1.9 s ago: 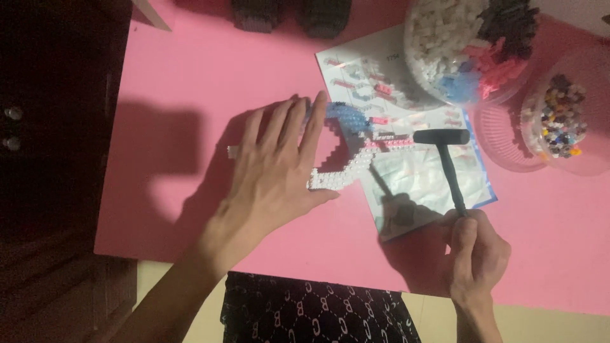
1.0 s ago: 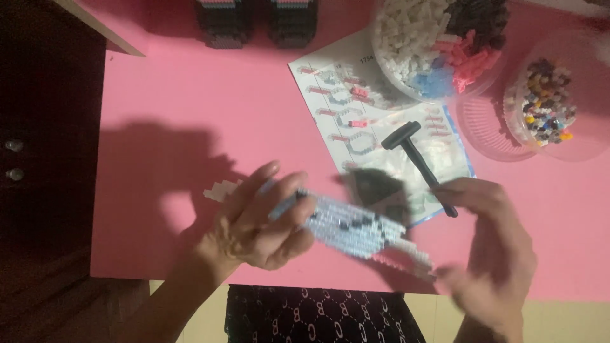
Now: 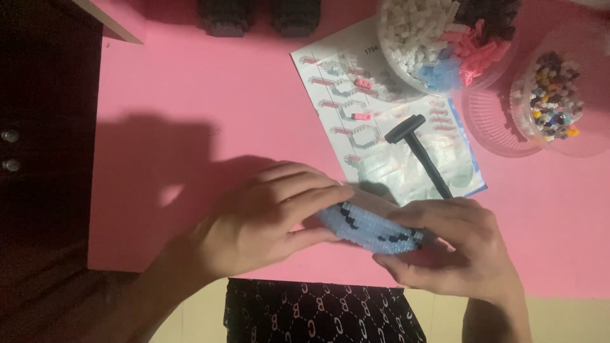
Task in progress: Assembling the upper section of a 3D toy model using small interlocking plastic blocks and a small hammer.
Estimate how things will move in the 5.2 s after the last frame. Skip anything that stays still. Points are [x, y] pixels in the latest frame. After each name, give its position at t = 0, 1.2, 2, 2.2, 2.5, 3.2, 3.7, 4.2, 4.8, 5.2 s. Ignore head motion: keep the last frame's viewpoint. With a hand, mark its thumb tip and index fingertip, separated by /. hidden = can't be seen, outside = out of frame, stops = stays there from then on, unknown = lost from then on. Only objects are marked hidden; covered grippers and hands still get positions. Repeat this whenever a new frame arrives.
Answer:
blue, white and pink block model: [360, 221] [387, 207] [380, 208] [381, 210] [367, 209] [345, 207] [340, 201] [334, 190] stops
small black hammer: [421, 154] [421, 154] [421, 154] [421, 154] [421, 154] [421, 154] [421, 154] [453, 162] [409, 215] [392, 214]
left hand: [335, 242]/[346, 190] [370, 235]/[372, 184] [377, 245]/[361, 187] [377, 247]/[362, 190] [366, 237]/[357, 172] [347, 172]/[354, 204] [335, 183]/[330, 176] [322, 192]/[314, 174] [319, 188]/[319, 178] [319, 185]/[319, 178]
right hand: [388, 258]/[396, 223] [408, 233]/[413, 186] [392, 229]/[418, 189] [391, 222]/[413, 181] [390, 242]/[397, 187] [371, 204]/[359, 183] [450, 186]/[462, 168] [482, 198]/[485, 190] [427, 235]/[430, 226] [420, 238]/[423, 224]

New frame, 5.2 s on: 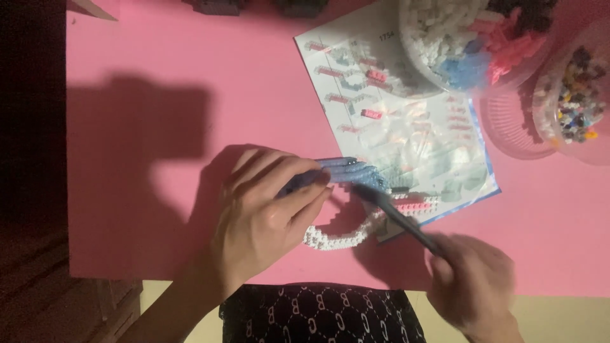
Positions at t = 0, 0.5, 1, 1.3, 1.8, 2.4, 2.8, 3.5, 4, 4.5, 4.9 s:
blue, white and pink block model: [337, 197] [340, 195] [339, 196] [339, 195] [372, 258] [388, 241] [405, 214] [397, 185] [362, 175] [328, 167] [331, 170]
small black hammer: [400, 219] [431, 239] [501, 198] [460, 161] [461, 168] [461, 168] [461, 168] [461, 168] [461, 168] [461, 168] [453, 167]
left hand: [325, 192]/[325, 184] [325, 192]/[323, 185] [333, 193]/[324, 177] [324, 185]/[315, 168] [342, 256]/[339, 261] [363, 244]/[314, 246] [390, 271]/[387, 266] [385, 232]/[400, 215] [371, 219]/[370, 190] [357, 200]/[347, 197] [361, 200]/[332, 166]
right hand: [428, 244]/[432, 230] [440, 256]/[428, 235] [502, 241]/[479, 231] [484, 194]/[485, 192] outside/[470, 215] [426, 287]/[471, 243] [436, 279]/[490, 227] [390, 249]/[457, 233] [343, 242]/[362, 204] [386, 240]/[387, 219] [482, 212]/[488, 191]

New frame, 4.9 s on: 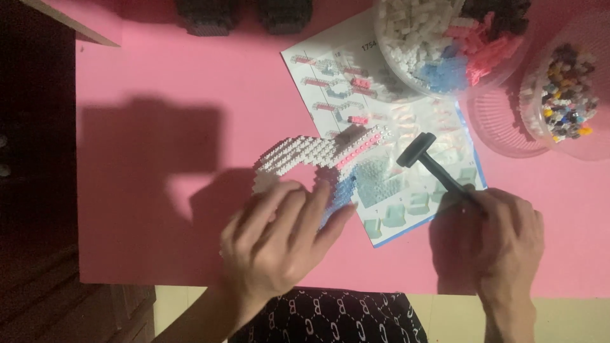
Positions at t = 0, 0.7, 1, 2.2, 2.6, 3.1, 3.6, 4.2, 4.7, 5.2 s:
blue, white and pink block model: [316, 176] [316, 182] [315, 182] [307, 228] [306, 232] [311, 174] stops
small black hammer: [437, 171] [416, 206] [382, 195] [535, 179] [530, 181] [419, 184] [383, 197] [433, 246] [400, 225] [384, 209]
left hand: [347, 205]/[318, 173] [342, 215]/[284, 140] [341, 210]/[284, 142] [294, 290]/[315, 178] [299, 307]/[320, 193] [322, 210]/[287, 127] [326, 213]/[291, 129] stops
right hand: [474, 214]/[477, 193] [437, 233]/[439, 222] [429, 232]/[433, 220] [540, 240]/[503, 225] [537, 240]/[500, 224] [456, 225]/[439, 214] [432, 242]/[430, 231] [426, 251]/[416, 236] [431, 252]/[431, 258] [423, 252]/[424, 252]

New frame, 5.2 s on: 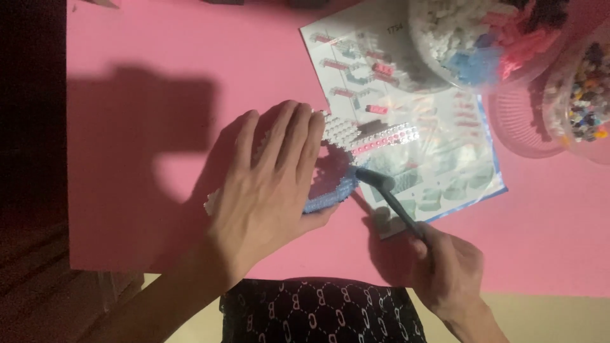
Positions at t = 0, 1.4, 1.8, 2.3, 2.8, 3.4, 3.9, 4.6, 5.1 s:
blue, white and pink block model: [324, 162] [384, 296] [381, 309] [385, 314] [419, 290] [406, 281] [379, 231] [314, 151] [315, 151]
small black hammer: [394, 203] [458, 178] [458, 178] [458, 178] [458, 178] [458, 178] [458, 178] [449, 189] [398, 210]
left hand: [337, 207]/[309, 113] outside/[384, 251] outside/[373, 264] outside/[353, 283] outside/[382, 249] [375, 338]/[392, 273] [362, 275]/[365, 239] [325, 198]/[332, 181] [332, 209]/[312, 177]
right hand: [429, 248]/[430, 248] [453, 328]/[495, 211] [424, 303]/[411, 264] [439, 293]/[398, 281] [455, 268]/[445, 252] [417, 257]/[434, 244] [415, 246]/[438, 198] [480, 224]/[483, 209] [434, 244]/[421, 238]

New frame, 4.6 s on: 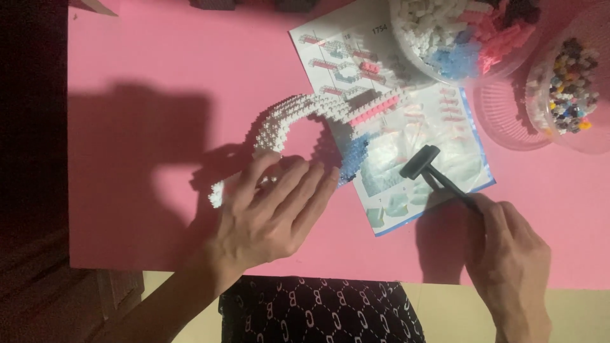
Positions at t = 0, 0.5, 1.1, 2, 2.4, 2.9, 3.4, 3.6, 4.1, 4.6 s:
blue, white and pink block model: [310, 143] [311, 144] [316, 145] [360, 225] [341, 161] [329, 148] [329, 148] [350, 180] [359, 191] [370, 192]
small black hammer: [443, 181] [393, 201] [401, 218] [537, 168] [471, 181] [392, 246] [431, 233] [541, 210] [542, 184] [529, 180]
left hand: [321, 188]/[328, 172] [329, 201]/[309, 169] [329, 195]/[302, 171] [343, 301]/[320, 224] [348, 223]/[312, 185] [331, 177]/[312, 179] [344, 190]/[315, 179] [342, 232]/[313, 196] [354, 255]/[326, 195] [346, 256]/[331, 208]
right hand: [475, 216]/[477, 201] [430, 236]/[418, 231] [433, 249]/[420, 237] [538, 215]/[495, 222] [496, 222]/[462, 221] [422, 258]/[413, 246] [456, 267]/[436, 254] [509, 242]/[493, 243] [542, 232]/[494, 241] [533, 229]/[484, 234]

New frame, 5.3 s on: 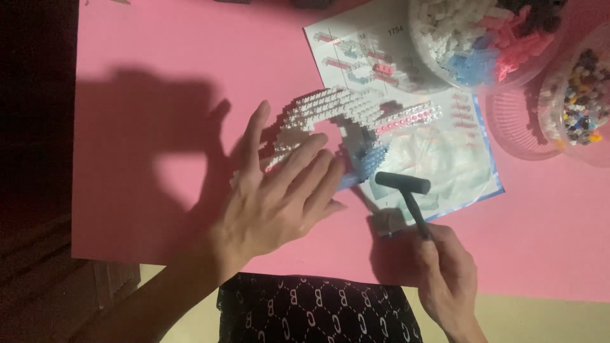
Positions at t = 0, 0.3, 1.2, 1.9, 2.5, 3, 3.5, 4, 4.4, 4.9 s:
blue, white and pink block model: [334, 138] [331, 140] [304, 163] [313, 160] [312, 161] [318, 158] [312, 157] [321, 141] [329, 144] [324, 172]
small black hammer: [413, 207] [431, 191] [441, 186] [375, 265] [361, 256] [391, 272] [471, 192] [513, 178] [519, 175] [457, 196]
left hand: [340, 206]/[320, 171] [344, 216]/[344, 179] [292, 210]/[316, 202] [304, 212]/[285, 165] [304, 212]/[288, 165] [303, 211]/[284, 163] [313, 203]/[288, 137] [318, 176]/[289, 112] [326, 186]/[296, 122] [315, 231]/[294, 159]
right hand: [429, 243]/[419, 234] [444, 236]/[426, 240] [459, 228]/[437, 234] [406, 276]/[409, 269] [392, 276]/[395, 270] [404, 277]/[409, 280] [479, 242]/[452, 247] [520, 236]/[481, 245] [523, 234]/[483, 245] [482, 243]/[454, 247]

